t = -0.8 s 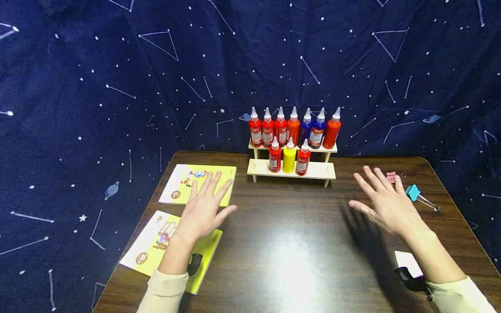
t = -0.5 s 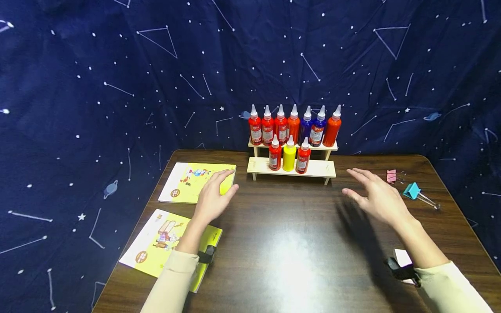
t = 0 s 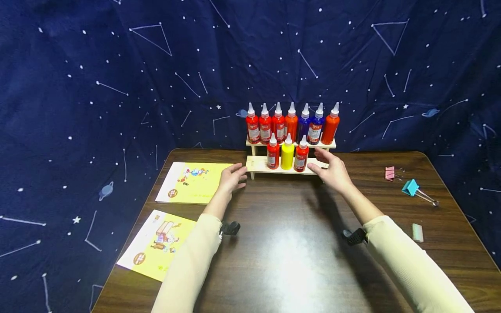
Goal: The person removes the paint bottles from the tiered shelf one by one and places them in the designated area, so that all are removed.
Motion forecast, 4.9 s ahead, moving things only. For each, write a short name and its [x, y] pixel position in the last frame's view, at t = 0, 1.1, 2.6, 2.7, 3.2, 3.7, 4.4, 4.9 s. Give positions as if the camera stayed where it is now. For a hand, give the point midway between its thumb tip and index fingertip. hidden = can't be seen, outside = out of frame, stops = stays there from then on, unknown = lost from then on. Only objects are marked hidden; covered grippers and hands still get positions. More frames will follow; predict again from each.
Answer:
red paint bottle: [301, 156] [317, 157] [357, 171] stops
yellow paint bottle: [287, 154] [287, 154] [287, 154] [287, 154] [287, 154] [287, 154] [301, 158] [351, 180]
right hand: [301, 157] [306, 154] [359, 155] [357, 152] [290, 151] [279, 149] [292, 156] [343, 177]

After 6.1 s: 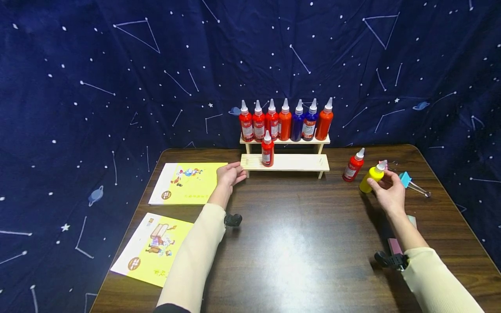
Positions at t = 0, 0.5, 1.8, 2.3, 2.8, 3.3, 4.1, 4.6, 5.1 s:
red paint bottle: [268, 151] [268, 151] [268, 150] [277, 157] [336, 176] [384, 195] [387, 193] stops
right hand: [365, 174] [374, 165] [258, 147] [267, 154] [324, 174] [373, 190] [382, 186] [372, 151] [322, 126]

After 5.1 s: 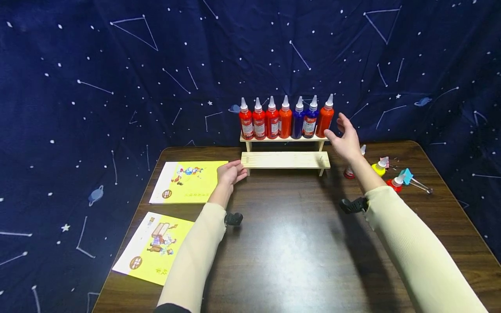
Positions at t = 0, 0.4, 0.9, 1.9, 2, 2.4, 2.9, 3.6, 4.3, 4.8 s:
orange paint bottle: [326, 118] [326, 118] [329, 121] [348, 172] [348, 172] [349, 174] [349, 174] [351, 170] stops
blue paint bottle: [311, 119] [311, 119] [311, 119] [311, 119] [311, 119] [311, 119] [311, 119] [311, 119] [312, 121] [316, 129]
right hand: [323, 123] [317, 117] [316, 122] [335, 170] [336, 171] [336, 172] [342, 168] [308, 126] [302, 119] [305, 129]

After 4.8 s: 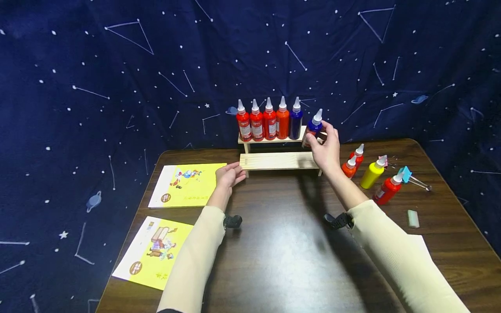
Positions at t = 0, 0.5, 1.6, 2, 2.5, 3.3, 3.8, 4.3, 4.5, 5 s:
blue paint bottle: [313, 130] [338, 179] [359, 181] stops
blue paint bottle: [296, 120] [296, 120] [296, 120] [296, 120] [296, 120] [296, 121] [303, 132] [344, 184] [365, 195] [378, 197]
right hand: [302, 130] [328, 177] [350, 178] [365, 166] [307, 133] [286, 118] [294, 130] [336, 179] [355, 192] [370, 193]

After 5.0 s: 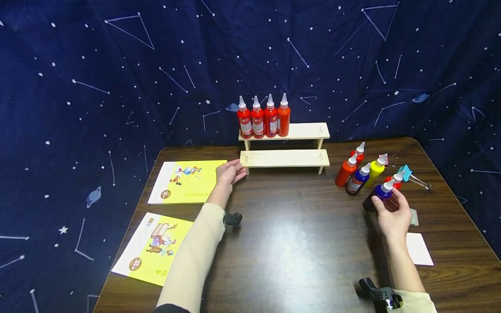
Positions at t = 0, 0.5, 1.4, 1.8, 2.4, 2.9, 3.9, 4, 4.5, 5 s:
orange paint bottle: [283, 117] [283, 117] [283, 117] [283, 117] [285, 119] [294, 128] [333, 178] stops
right hand: [370, 191] [369, 192] [326, 152] [278, 127] [275, 115] [285, 126] [323, 176] [323, 176] [331, 174] [300, 148]

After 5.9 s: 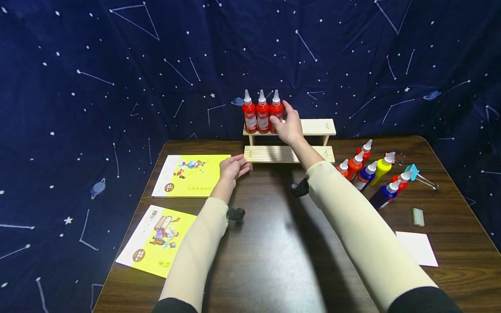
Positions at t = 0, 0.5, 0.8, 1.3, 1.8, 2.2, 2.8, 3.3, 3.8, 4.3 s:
red paint bottle: [276, 114] [281, 120] [293, 142] [342, 191] [354, 185] stops
right hand: [267, 110] [270, 117] [282, 139] [331, 187] [344, 182] [343, 182] [354, 177] [293, 143] [258, 114] [254, 110]

